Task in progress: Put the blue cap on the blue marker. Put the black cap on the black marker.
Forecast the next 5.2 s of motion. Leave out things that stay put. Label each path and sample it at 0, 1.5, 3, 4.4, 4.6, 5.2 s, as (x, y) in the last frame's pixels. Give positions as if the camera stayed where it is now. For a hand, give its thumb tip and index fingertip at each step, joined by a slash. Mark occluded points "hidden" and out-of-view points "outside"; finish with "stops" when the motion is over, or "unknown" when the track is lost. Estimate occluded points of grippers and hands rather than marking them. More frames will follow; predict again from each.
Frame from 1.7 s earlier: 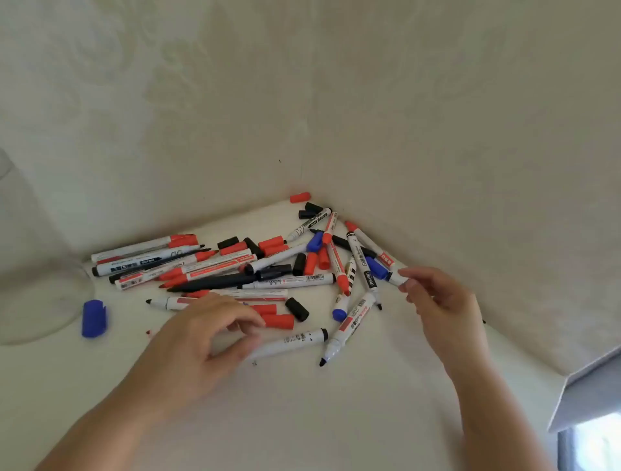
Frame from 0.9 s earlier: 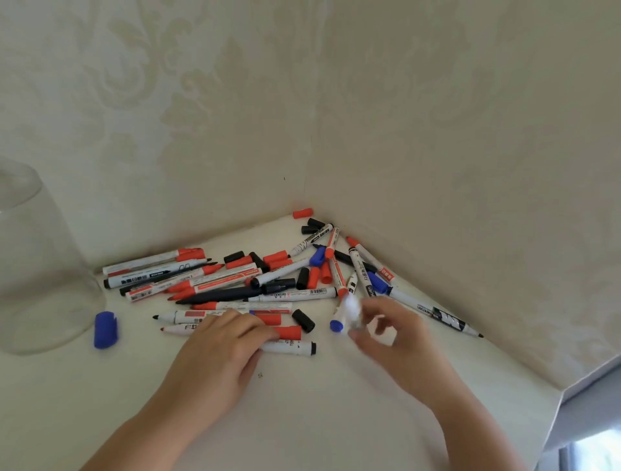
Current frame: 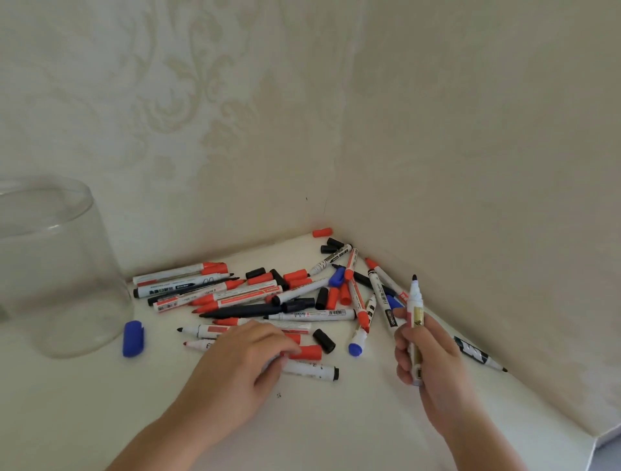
blue marker with gold label: (416, 330) (389, 324) (346, 376) (334, 443) stops
blue marker cap: (133, 338) (252, 310) (297, 367) (267, 442) stops
white marker with black tip: (303, 369) (303, 369) hidden (295, 332) (340, 316) (309, 326)
black marker cap: hidden (223, 372) (223, 372) (223, 372) (232, 367) (240, 337)
left hand: (290, 358)/(306, 355) (261, 329)/(270, 290) (310, 384)/(318, 356) (227, 323)/(219, 337) (252, 371)/(224, 364) (251, 347)/(246, 326)
right hand: (401, 334)/(385, 318) (375, 339)/(378, 328) (332, 387)/(328, 374) (309, 356)/(306, 355) (346, 328)/(323, 336) (341, 348)/(316, 336)

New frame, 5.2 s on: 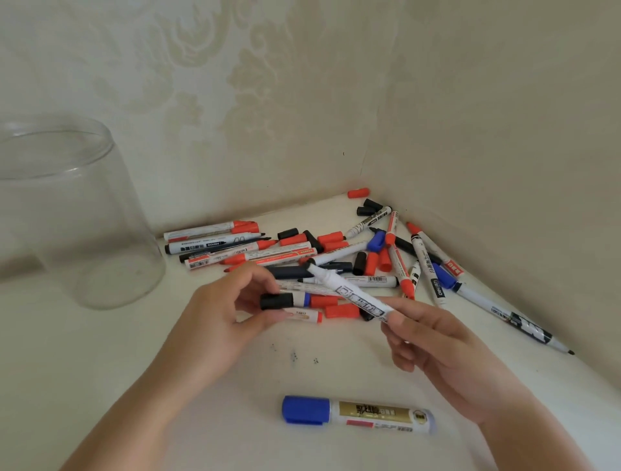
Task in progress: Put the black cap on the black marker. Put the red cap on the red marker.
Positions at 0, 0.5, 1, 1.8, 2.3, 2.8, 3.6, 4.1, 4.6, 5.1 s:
white marker with black tip: (351, 293) (353, 315) (365, 332) (357, 364) (352, 377) stops
black marker cap: (277, 301) (273, 297) (297, 324) (293, 361) (289, 375) stops
plain white marker with red tip: (299, 316) (299, 316) (299, 316) (299, 316) (299, 316) (250, 321) (395, 271) (366, 281) (347, 292) (353, 313)
red marker cap: (342, 312) (342, 312) (342, 312) (342, 312) (342, 312) (344, 313) (349, 316) (277, 283) (279, 288) (297, 317)
left hand: (288, 312)/(283, 289) (283, 314)/(277, 291) (313, 330)/(317, 324) (318, 376)/(307, 357) (200, 267)/(219, 264) (225, 266)/(236, 264) (358, 324)/(354, 304) (289, 300)/(285, 279) (294, 306)/(288, 285) (319, 334)/(320, 317)
right hand: (395, 320)/(360, 305) (374, 326)/(357, 309) (376, 336)/(355, 325) (356, 375)/(339, 356) (345, 324)/(328, 315) (289, 328)/(276, 312) (394, 291)/(384, 275) (382, 302)/(371, 282) (372, 310)/(360, 295) (360, 319)/(350, 313)

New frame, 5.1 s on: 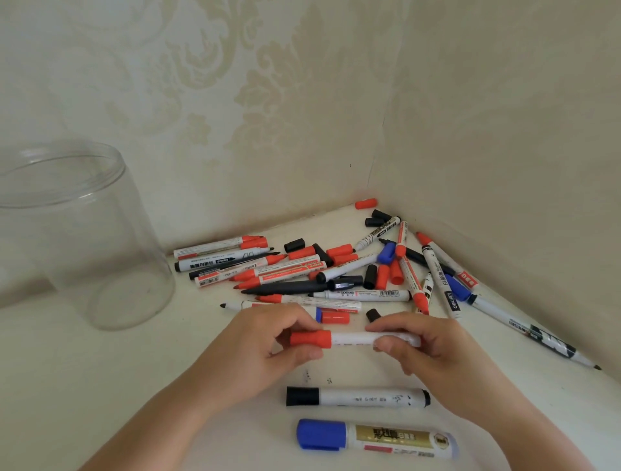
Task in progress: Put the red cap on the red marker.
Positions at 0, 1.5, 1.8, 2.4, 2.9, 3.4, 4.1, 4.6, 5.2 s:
plain white marker with red tip: (371, 339) (385, 319) (405, 299) (416, 294) (381, 307) (375, 315) (373, 323) (371, 332) (374, 358)
red marker cap: (310, 339) (281, 321) (296, 375) stops
red marker cap: (336, 318) (336, 318) (336, 318) (328, 307) (287, 288) (285, 288) (307, 317) (318, 327) (320, 353)
left hand: (333, 355)/(333, 336) (297, 332)/(294, 318) (327, 346)/(318, 305) (334, 312)/(332, 304) (293, 298)/(296, 275) (292, 300)/(288, 285) (316, 316)/(327, 312) (318, 322)/(338, 320) (290, 337)/(280, 336)
right hand: (374, 337)/(364, 331) (398, 320)/(391, 314) (417, 301)/(413, 297) (429, 293)/(425, 287) (394, 314)/(389, 299) (387, 320)/(379, 307) (383, 328)/(373, 317) (379, 328)/(369, 331) (376, 362)/(368, 338)

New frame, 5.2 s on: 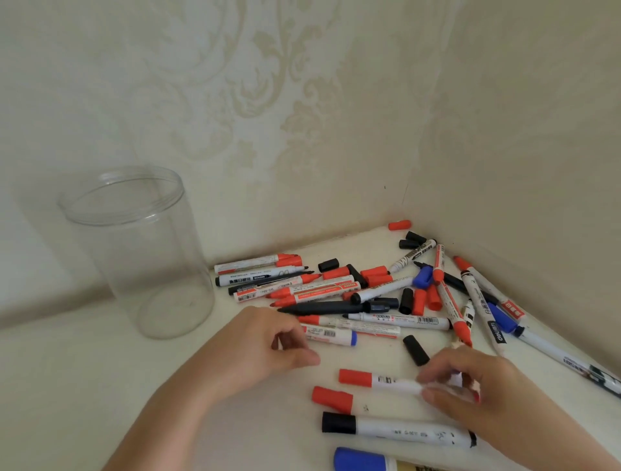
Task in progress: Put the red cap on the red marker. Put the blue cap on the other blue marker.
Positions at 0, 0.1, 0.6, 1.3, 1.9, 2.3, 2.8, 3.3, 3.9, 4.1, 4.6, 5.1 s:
plain white marker with red tip: (412, 387) (407, 403) (422, 400) stops
red marker cap: (332, 399) (332, 399) (326, 389) hidden hidden hidden hidden hidden hidden hidden (300, 341) (300, 341)
blue marker with gold label: (325, 335) (325, 335) (325, 335) (325, 335) (310, 331) (456, 312) (504, 294) (561, 291) (535, 293) (528, 292) (504, 290) (434, 338)
blue marker cap: (423, 277) (423, 277) (423, 277) (423, 277) (423, 277) (423, 277) (423, 277) (416, 270) (389, 265) (388, 265) (375, 226) (345, 331)
left hand: (326, 358)/(316, 357) (317, 370)/(301, 368) (329, 394)/(323, 376) (344, 359)/(341, 365) (359, 390)/(358, 396) (360, 366)/(357, 378) (436, 280)/(439, 262) (432, 276)/(421, 253) (392, 272)/(395, 246) (392, 275)/(395, 247) (372, 230)/(388, 220) (343, 343)/(355, 320)
right hand: (416, 392)/(407, 365) (414, 422)/(402, 379) (433, 360)/(428, 354) (434, 319)/(419, 319) (344, 332)/(333, 313) (471, 337)/(462, 329) (536, 299)/(525, 288) (606, 303)/(598, 285) (573, 302)/(563, 283) (566, 299)/(558, 281) (538, 303)/(522, 290) (471, 329)/(455, 336)

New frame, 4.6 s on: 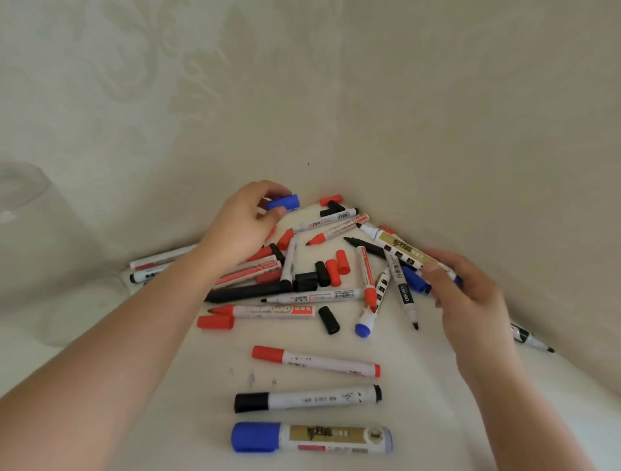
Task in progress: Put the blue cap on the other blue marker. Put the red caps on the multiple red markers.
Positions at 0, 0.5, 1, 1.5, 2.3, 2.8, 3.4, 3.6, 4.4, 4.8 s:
red marker cap: (215, 321) (215, 321) (215, 321) (215, 321) (215, 321) (215, 321) (215, 321) (215, 321) (214, 335) (237, 320)
blue marker with gold label: (409, 253) (330, 309) (332, 310) (307, 331) (308, 327) (302, 358) (283, 364) stops
blue marker cap: (282, 204) (254, 311) (253, 317) (264, 334) (261, 329) (252, 363) stops
red marker with printed label: (367, 278) (367, 278) (367, 278) (367, 278) (367, 278) (367, 278) (367, 278) (361, 276) (351, 232) (320, 298)
left hand: (280, 209)/(294, 197) (250, 324)/(253, 300) (254, 328)/(252, 301) (259, 338)/(278, 327) (266, 334)/(272, 317) (263, 366)/(278, 354) (199, 294)/(223, 297) (183, 292)/(205, 288) (221, 344)/(213, 331) (245, 326)/(250, 314)
right hand: (428, 261)/(413, 251) (367, 294)/(346, 302) (369, 294)/(347, 303) (338, 313)/(318, 324) (326, 326)/(312, 312) (341, 313)/(329, 309) (400, 262)/(370, 258) (381, 253)/(342, 248) (349, 244)/(334, 232) (330, 307)/(320, 295)

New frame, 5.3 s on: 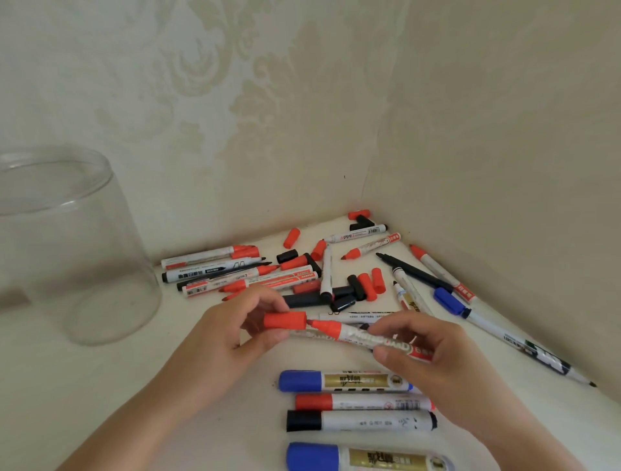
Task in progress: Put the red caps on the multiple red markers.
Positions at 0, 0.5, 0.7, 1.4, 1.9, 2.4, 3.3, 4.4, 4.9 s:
red marker cap: (284, 320) (314, 355) (312, 357) (272, 351) (284, 363) (270, 368) stops
red marker with printed label: (369, 339) (365, 361) (359, 362) (323, 354) (306, 367) stops
red marker with printed label: (307, 329) (307, 329) (307, 329) (307, 329) (307, 329) (307, 329) (298, 325) (301, 334) (327, 297)
red marker cap: (367, 286) (367, 286) (367, 286) (367, 286) (367, 286) (369, 276) (260, 310) (239, 291) (256, 301)
red marker cap: (378, 281) (378, 281) (378, 281) (378, 281) (378, 281) (363, 298) (322, 343) hidden (340, 337)
left hand: (298, 332)/(296, 306) (300, 374)/(320, 352) (304, 368)/(322, 351) (284, 369)/(282, 353) (301, 350)/(301, 344) (257, 306)/(265, 308) (264, 310)/(270, 302) (248, 301)/(262, 277) (269, 310)/(272, 293)
right hand: (369, 349)/(365, 331) (367, 367)/(351, 350) (364, 368)/(351, 358) (354, 356)/(336, 344) (378, 285)/(367, 269) (372, 273)/(368, 276) (310, 329)/(297, 307) (310, 329)/(298, 319) (344, 302)/(333, 288)

